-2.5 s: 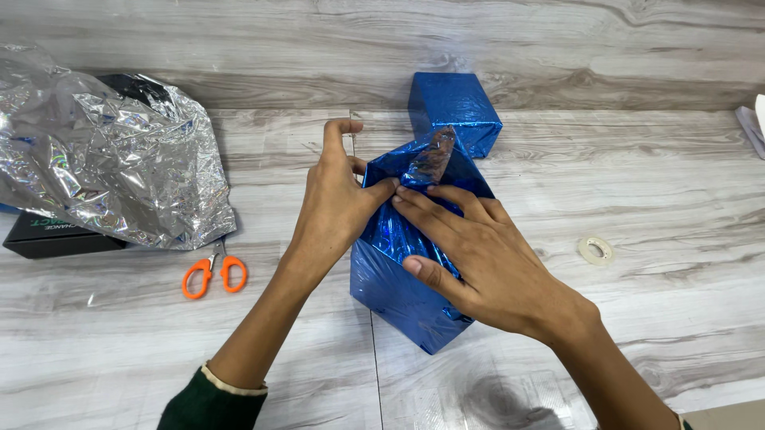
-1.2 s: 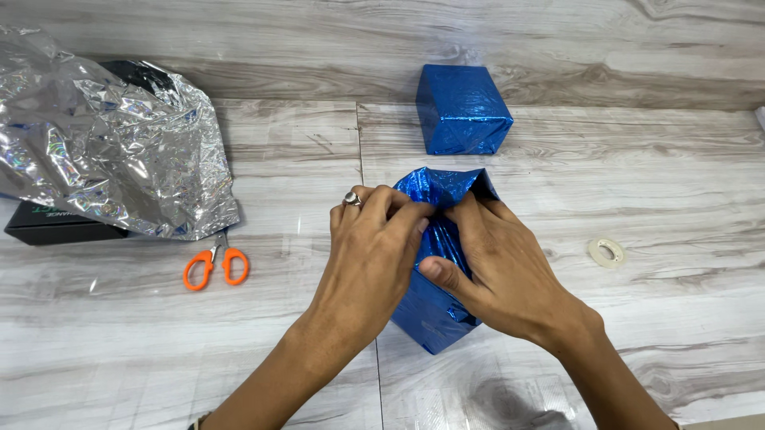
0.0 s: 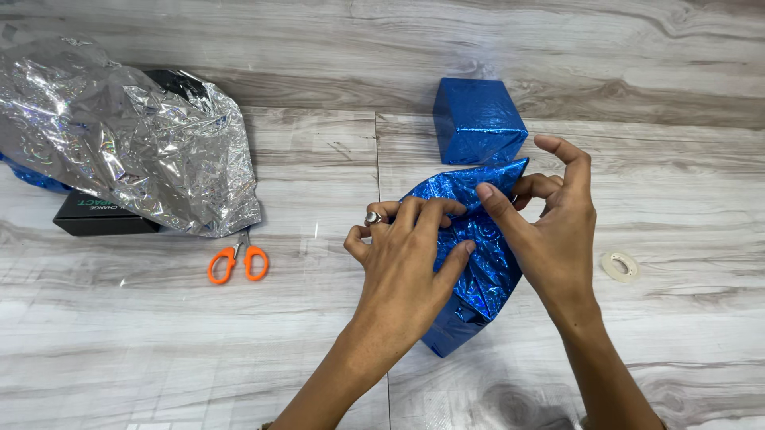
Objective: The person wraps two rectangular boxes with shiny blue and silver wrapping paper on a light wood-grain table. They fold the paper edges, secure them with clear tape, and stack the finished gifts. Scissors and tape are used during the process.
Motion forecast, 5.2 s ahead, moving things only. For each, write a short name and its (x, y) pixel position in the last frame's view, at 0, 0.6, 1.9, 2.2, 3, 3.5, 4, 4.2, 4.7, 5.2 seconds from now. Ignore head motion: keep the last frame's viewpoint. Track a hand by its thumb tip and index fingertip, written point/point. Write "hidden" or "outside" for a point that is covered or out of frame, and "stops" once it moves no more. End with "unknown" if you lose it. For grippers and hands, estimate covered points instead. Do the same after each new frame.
box wrapped in shiny blue paper: (464, 251) (466, 252) (456, 279) (457, 281) (457, 283) (453, 280) (464, 285) (454, 282) (460, 283) (454, 301)
left hand: (472, 248)/(459, 215) (462, 237)/(443, 193) (454, 189)/(442, 141) (470, 183)/(464, 103) (485, 211)/(477, 122) (457, 243)/(457, 235) (455, 260)/(470, 237) (460, 261)/(469, 238) (460, 264)/(456, 231) (460, 258)/(449, 233)
right hand: (482, 191)/(538, 146) (486, 197)/(538, 146) (484, 325)/(457, 271) (478, 320)/(457, 274) (477, 315)/(456, 269) (480, 312)/(459, 264) (550, 298)/(497, 224) (523, 331)/(496, 244) (472, 238)/(466, 222) (493, 259)/(464, 232)

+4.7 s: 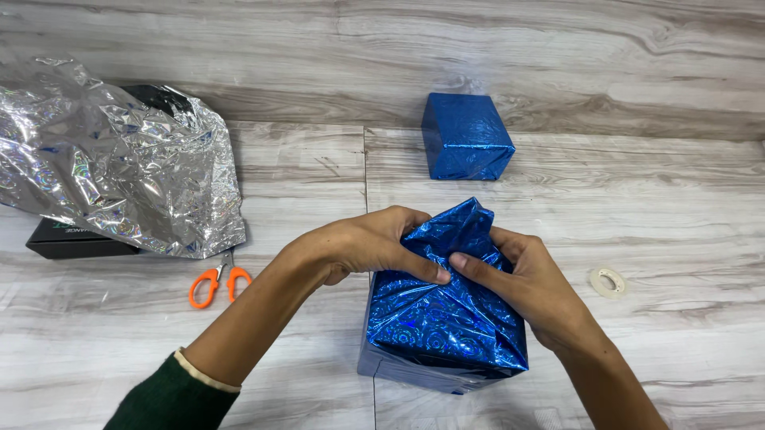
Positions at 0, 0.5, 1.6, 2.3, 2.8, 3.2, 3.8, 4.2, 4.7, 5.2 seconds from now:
box wrapped in shiny blue paper: (445, 306) (438, 324) (437, 338) (436, 321) (432, 331) (433, 329) (438, 326) (438, 324) (447, 304) (460, 312)
left hand: (444, 287)/(442, 252) (443, 281)/(433, 256) (434, 395)/(417, 292) (434, 379)/(416, 300) (437, 381)/(417, 297) (438, 380)/(418, 294) (443, 381)/(432, 312) (440, 378)/(427, 315) (440, 363)/(435, 308) (449, 387)/(451, 307)
right hand: (457, 261)/(452, 244) (478, 282)/(449, 254) (470, 309)/(438, 294) (448, 343)/(432, 304) (439, 327)/(439, 306) (446, 324)/(437, 302) (440, 341)/(457, 330) (432, 347)/(453, 336) (438, 380)/(449, 337) (449, 368)/(463, 344)

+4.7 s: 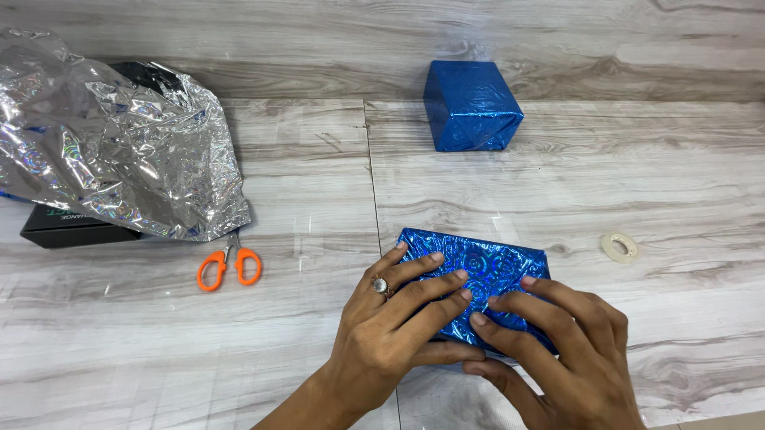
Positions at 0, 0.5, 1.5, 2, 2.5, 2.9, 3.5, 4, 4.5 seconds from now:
box wrapped in shiny blue paper: (476, 296) (489, 302) (542, 273) (583, 279) (598, 280) (589, 277) (538, 280) (576, 279) (589, 272)
left hand: (473, 356)/(465, 302) (486, 380)/(481, 300) (551, 331)/(548, 287) (589, 341)/(585, 294) (606, 339)/(602, 298) (595, 332)/(589, 296) (524, 345)/(532, 293) (574, 341)/(571, 298) (591, 332)/(583, 289)
right hand: (472, 372)/(481, 330) (480, 358)/(493, 335) (682, 377)/(679, 350) (746, 427)/(734, 385) outside/(734, 407) outside/(749, 395) outside/(759, 406) (750, 413)/(751, 408) (735, 416)/(736, 412)

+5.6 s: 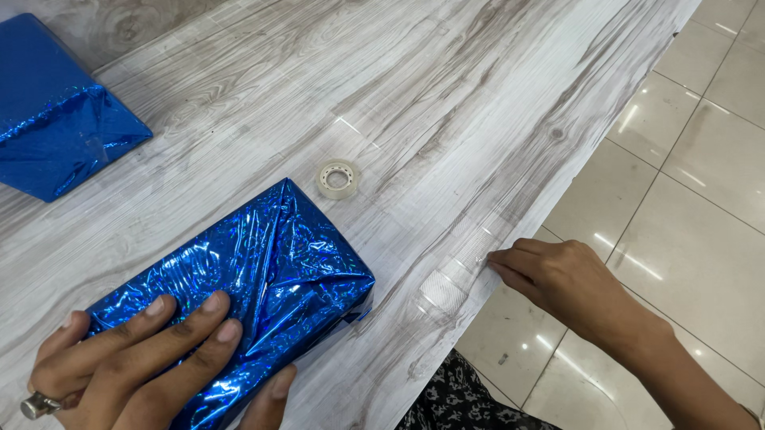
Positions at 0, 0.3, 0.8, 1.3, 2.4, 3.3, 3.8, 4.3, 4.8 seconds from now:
box wrapped in shiny blue paper: (239, 299) (244, 300) (250, 298) (228, 320) (219, 341) (229, 339) (232, 335) (222, 359) (196, 401)
small strip of clear tape: (483, 262) (483, 262) (491, 258) (519, 241) (254, 380) (274, 398) (289, 361) hidden hidden
left hand: (285, 374)/(232, 337) (290, 378)/(234, 339) (289, 380)/(238, 344) (284, 393)/(227, 358) (292, 415)/(237, 374) (291, 409)/(243, 372) (294, 411)/(243, 377) outside/(227, 387) outside/(254, 350)
right hand: (496, 275)/(490, 259) (502, 275)/(493, 263) (499, 275)/(500, 265) (537, 237)/(521, 248) (268, 392)/(244, 381) (316, 405)/(273, 390) (303, 379)/(312, 369) (563, 366)/(547, 367) (536, 363)/(499, 336)

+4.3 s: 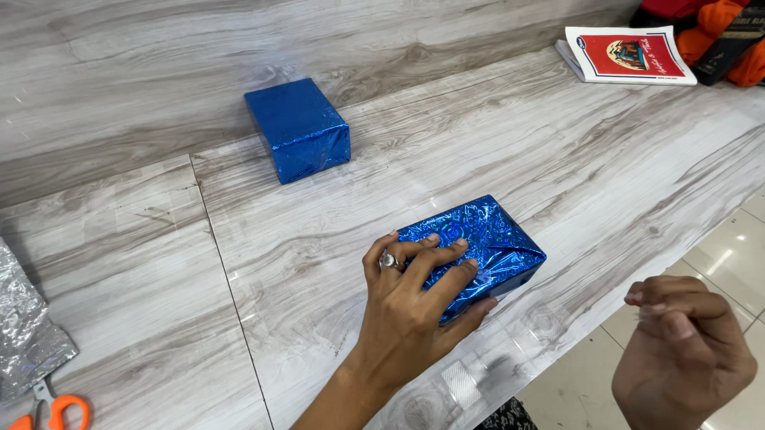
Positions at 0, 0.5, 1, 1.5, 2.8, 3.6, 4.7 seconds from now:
box wrapped in shiny blue paper: (472, 253) (464, 269) (488, 267) (474, 259) (471, 271) (372, 234) (356, 225)
left hand: (495, 312)/(474, 267) (525, 317)/(514, 239) (532, 300)/(487, 197) (511, 317)/(481, 220) (485, 323)/(396, 220) (331, 258)/(305, 224) (281, 211)/(273, 190)
right hand: (672, 323)/(657, 328) (653, 313)/(622, 304) (528, 237)/(531, 225) (520, 234)/(519, 222) (757, 254)/(699, 209) (426, 321)/(433, 242) (397, 185)/(376, 174)

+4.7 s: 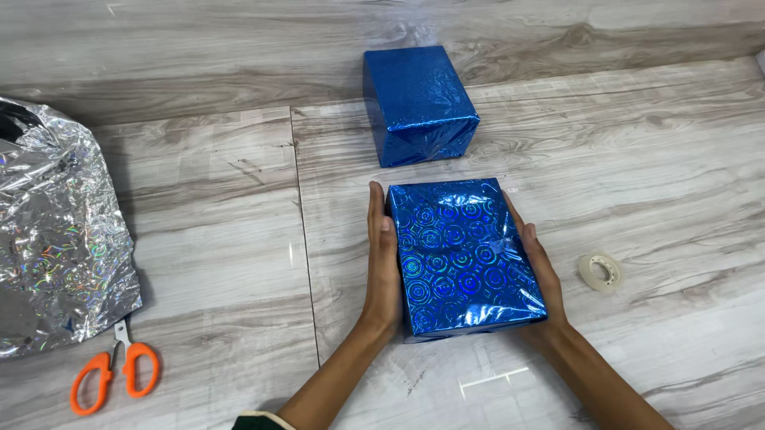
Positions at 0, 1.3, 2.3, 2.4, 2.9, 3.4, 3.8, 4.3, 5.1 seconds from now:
box wrapped in shiny blue paper: (464, 258) (445, 253) (425, 59) (426, 52) (432, 56) (418, 50) stops
silver-backed wrapping paper sheet: (60, 233) (60, 233) (60, 233) (60, 233) (60, 233) (60, 233) outside (149, 255) (369, 268)
left hand: (384, 220)/(374, 184) (368, 268)/(372, 222) (395, 108)/(366, 79) (394, 113)/(367, 87) (398, 122)/(358, 93) (378, 224)/(359, 181) (185, 246)/(126, 224) (373, 225)/(322, 189) (325, 325)/(313, 282)
right hand: (531, 224)/(497, 196) (461, 315)/(543, 284) (484, 48)/(479, 49) (484, 41)/(482, 38) (481, 89)/(513, 21) (381, 278)/(377, 231) (369, 289)/(373, 238) (374, 284)/(382, 235) (467, 264)/(442, 225)

